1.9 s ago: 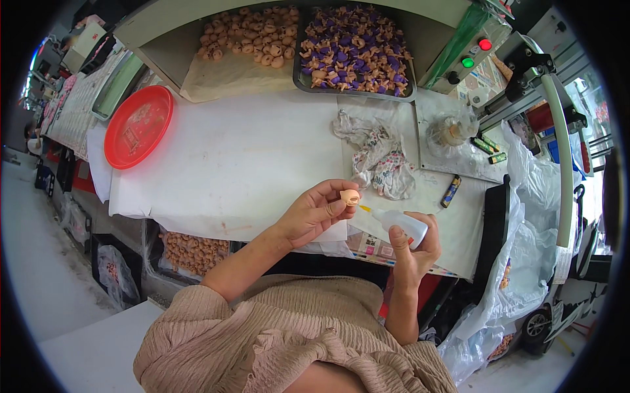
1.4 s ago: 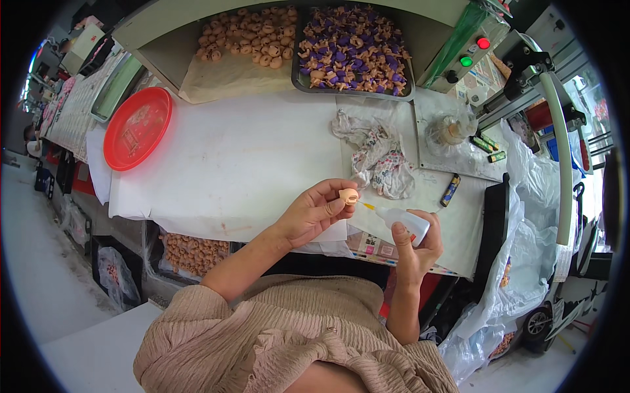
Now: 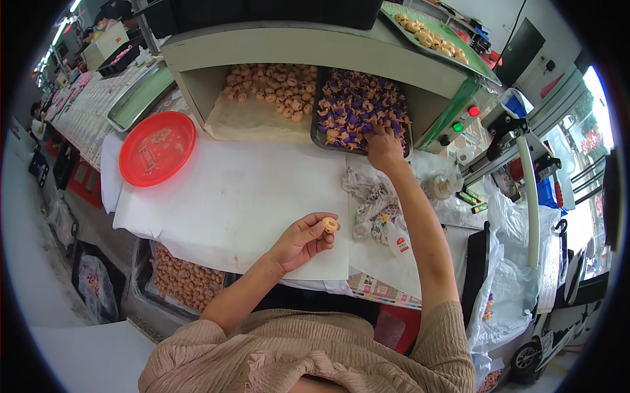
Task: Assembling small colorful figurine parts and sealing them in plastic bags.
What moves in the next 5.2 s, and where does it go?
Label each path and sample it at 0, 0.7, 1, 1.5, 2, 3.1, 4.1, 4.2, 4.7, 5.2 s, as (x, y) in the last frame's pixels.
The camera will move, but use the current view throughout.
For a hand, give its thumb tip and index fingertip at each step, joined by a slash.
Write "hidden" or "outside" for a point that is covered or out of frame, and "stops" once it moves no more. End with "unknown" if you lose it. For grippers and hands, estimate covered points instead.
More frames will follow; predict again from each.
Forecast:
white press lever: (532, 196) (532, 196) (532, 196) (532, 196) (532, 196) (532, 196) (532, 196) (532, 196) (532, 196) (521, 100)
peach figurine head: (331, 226) (347, 222) (358, 230) (359, 239) (361, 225) (368, 238) (429, 209) (442, 197) (462, 198) (463, 197)
purple figurine body: hidden (365, 216) (373, 225) (373, 235) (373, 217) (388, 229) (445, 204) (451, 193) (467, 193) (466, 193)
assembled purple and peach figurine: hidden hidden hidden hidden hidden (464, 195) (511, 299) hidden hidden hidden
left hand: (322, 224)/(334, 216) (341, 219)/(351, 213) (356, 227)/(363, 222) (360, 238)/(363, 236) (356, 219)/(365, 221) (378, 234)/(384, 233) (445, 217)/(442, 212) (456, 204)/(451, 203) (465, 201)/(466, 191) (465, 202)/(466, 191)
right hand: (373, 144)/(369, 135) (366, 218)/(367, 209) (374, 230)/(377, 221) (374, 240)/(376, 232) (462, 207)/(465, 197) (459, 208)/(460, 198) (509, 310)/(513, 303) (500, 307)/(504, 296) (465, 287)/(467, 277) (547, 126)/(555, 117)

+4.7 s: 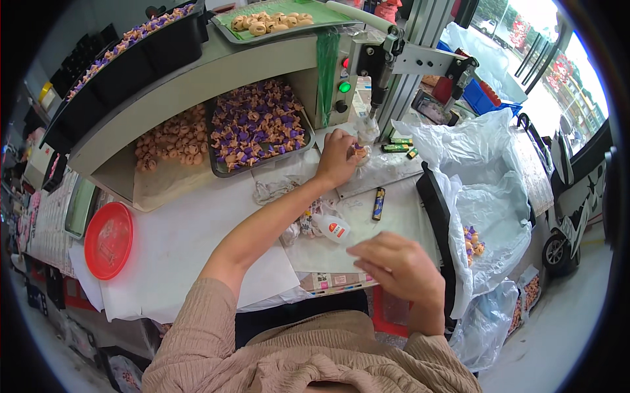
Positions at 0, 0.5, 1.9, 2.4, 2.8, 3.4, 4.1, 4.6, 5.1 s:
white glue bottle with yellow nozzle: (333, 227) (333, 227) (333, 227) (328, 222) (336, 225) (345, 238) (344, 239) (340, 244) (341, 244)
white press lever: (360, 16) (362, 15) (434, 109) stops
peach figurine head: (361, 152) (361, 151) (344, 149) stops
handful of peach figurine heads: hidden hidden (171, 156) (162, 195) (205, 250) (242, 259) (247, 260) (251, 260) (252, 260)
left hand: (358, 156)/(352, 145) (356, 157)/(352, 145) (176, 160)/(165, 146) (151, 176)/(162, 175) (193, 227)/(208, 219) (231, 235)/(250, 232) (245, 239)/(259, 234) (250, 243)/(263, 235) (252, 242)/(264, 234)
right hand: (363, 263)/(355, 252) (374, 14)/outside (292, 271)/(285, 264) (305, 235)/(305, 222) (294, 242)/(301, 226) (286, 250)/(299, 237) (283, 253)/(298, 238) stops

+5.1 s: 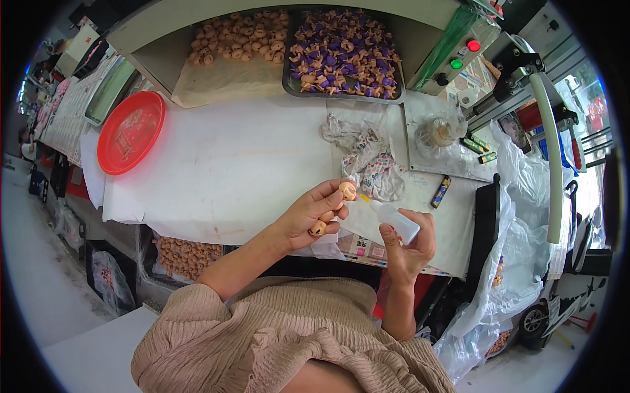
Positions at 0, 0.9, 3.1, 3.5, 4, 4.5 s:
white glue bottle with yellow nozzle: (397, 222) (401, 225) hidden hidden hidden (396, 200)
white press lever: (554, 155) (554, 155) (554, 155) (554, 155) (554, 155) (572, 82)
handful of peach figurine heads: (329, 212) (330, 213) (273, 197) (299, 201) (309, 200) (323, 216)
purple figurine body: hidden hidden (334, 148) (343, 191) (353, 197) (367, 189)
left hand: (340, 191)/(353, 186) (345, 201)/(353, 181) (277, 174)/(297, 162) (317, 186)/(332, 181) (330, 193)/(340, 188) (343, 185)/(360, 184)
right hand: (380, 225)/(402, 213) (386, 227)/(407, 215) (333, 148)/(330, 135) (339, 196)/(341, 178) (348, 203)/(349, 183) unknown

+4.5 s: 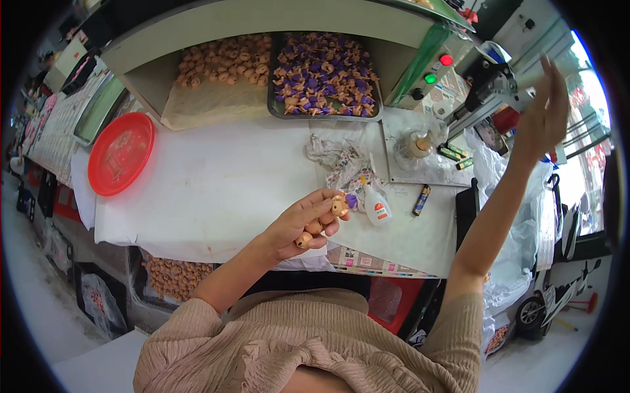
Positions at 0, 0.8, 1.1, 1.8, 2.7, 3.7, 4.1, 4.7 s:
white press lever: (537, 84) (502, 45) (502, 45) (502, 45) (502, 45) (532, 76) (523, 152) (523, 152)
peach figurine head: (421, 145) (441, 158) hidden hidden hidden hidden hidden hidden
handful of peach figurine heads: (314, 228) (330, 229) (330, 229) hidden hidden hidden (393, 163) (302, 214)
purple figurine body: (350, 201) (358, 198) (360, 197) (444, 145) (451, 149) (445, 152) hidden hidden
left hand: (330, 200)/(344, 198) (344, 209)/(352, 199) (348, 199)/(353, 192) (442, 153)/(436, 147) (454, 158)/(447, 150) (444, 160)/(443, 148) (408, 147)/(411, 146) (304, 191)/(315, 180)
right hand: (547, 81)/(548, 64) (458, 171)/(455, 162) (510, 260)/(512, 256) (486, 255)/(485, 249) (469, 228)/(469, 221) (563, 75)/(562, 69) (523, 196)/(527, 175) (376, 223)/(392, 208)

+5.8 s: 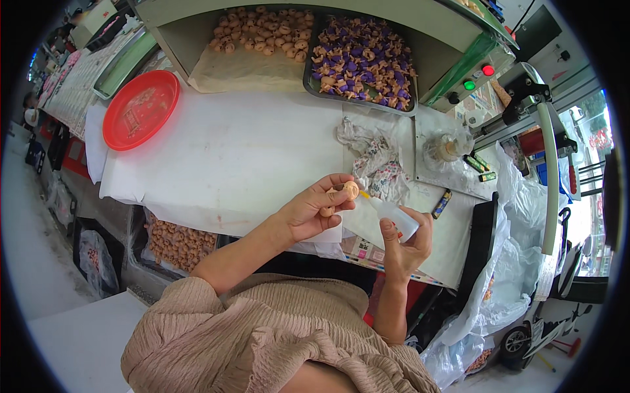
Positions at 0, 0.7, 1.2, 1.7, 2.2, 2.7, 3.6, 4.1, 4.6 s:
white glue bottle with yellow nozzle: (396, 219) (396, 228) (398, 228) (408, 208) (404, 196) stops
handful of peach figurine heads: (333, 202) (338, 204) (340, 203) (334, 203) (293, 189) (287, 200) (316, 199) (320, 198) (315, 192)
purple figurine body: hidden hidden hidden hidden hidden (374, 80) (364, 203) (356, 211) (350, 207)
left hand: (345, 192)/(351, 178) (349, 203)/(355, 182) (351, 204)/(356, 182) (346, 192)/(354, 180) (293, 169)/(316, 163) (289, 177)/(313, 168) (333, 195)/(344, 184) (343, 206)/(346, 195) (342, 208)/(340, 197)
right hand: (382, 219)/(401, 213) (385, 228)/(403, 222) (391, 228)/(407, 222) (403, 206)/(417, 204) (401, 152)/(409, 142) (370, 83)/(377, 77) (359, 210)/(361, 184) (358, 219)/(356, 183) (360, 213)/(344, 176)

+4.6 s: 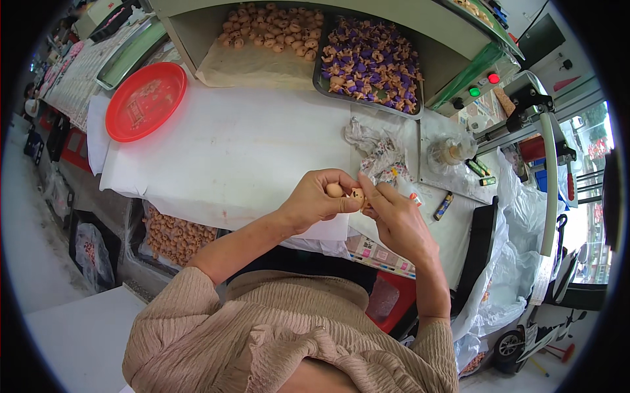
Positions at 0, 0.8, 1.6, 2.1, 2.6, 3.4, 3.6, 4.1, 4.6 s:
white glue bottle with yellow nozzle: (408, 192) (408, 192) (408, 192) (408, 192) (408, 192) (408, 192) (408, 192) (407, 196) (417, 218)
white press lever: (550, 181) (576, 133) (555, 85) (555, 85) (555, 85) (568, 106) (580, 188) (551, 185) (551, 185)
handful of peach figurine heads: (335, 191) (359, 204) (375, 200) hidden hidden hidden hidden (411, 175) (361, 197)
purple figurine body: hidden hidden (496, 182) (505, 279) hidden hidden hidden hidden hidden
purple figurine body: (367, 206) (397, 188) (407, 176) (463, 167) (484, 162) (480, 163) hidden hidden hidden
left hand: (360, 206)/(358, 196) (382, 192)/(390, 186) (397, 180)/(405, 178) (463, 172)/(458, 178) (490, 171)/(484, 160) (478, 172)/(478, 161) (474, 172)/(476, 159) (425, 167)/(434, 167) (369, 187)/(382, 178)
right hand: (375, 212)/(363, 176) (592, 127)/(590, 110) (494, 183)/(501, 178) (508, 283)/(511, 281) (516, 249)/(518, 244) (589, 111)/(585, 103) (604, 237)/(601, 223) (438, 208)/(450, 195) (424, 219)/(435, 210)

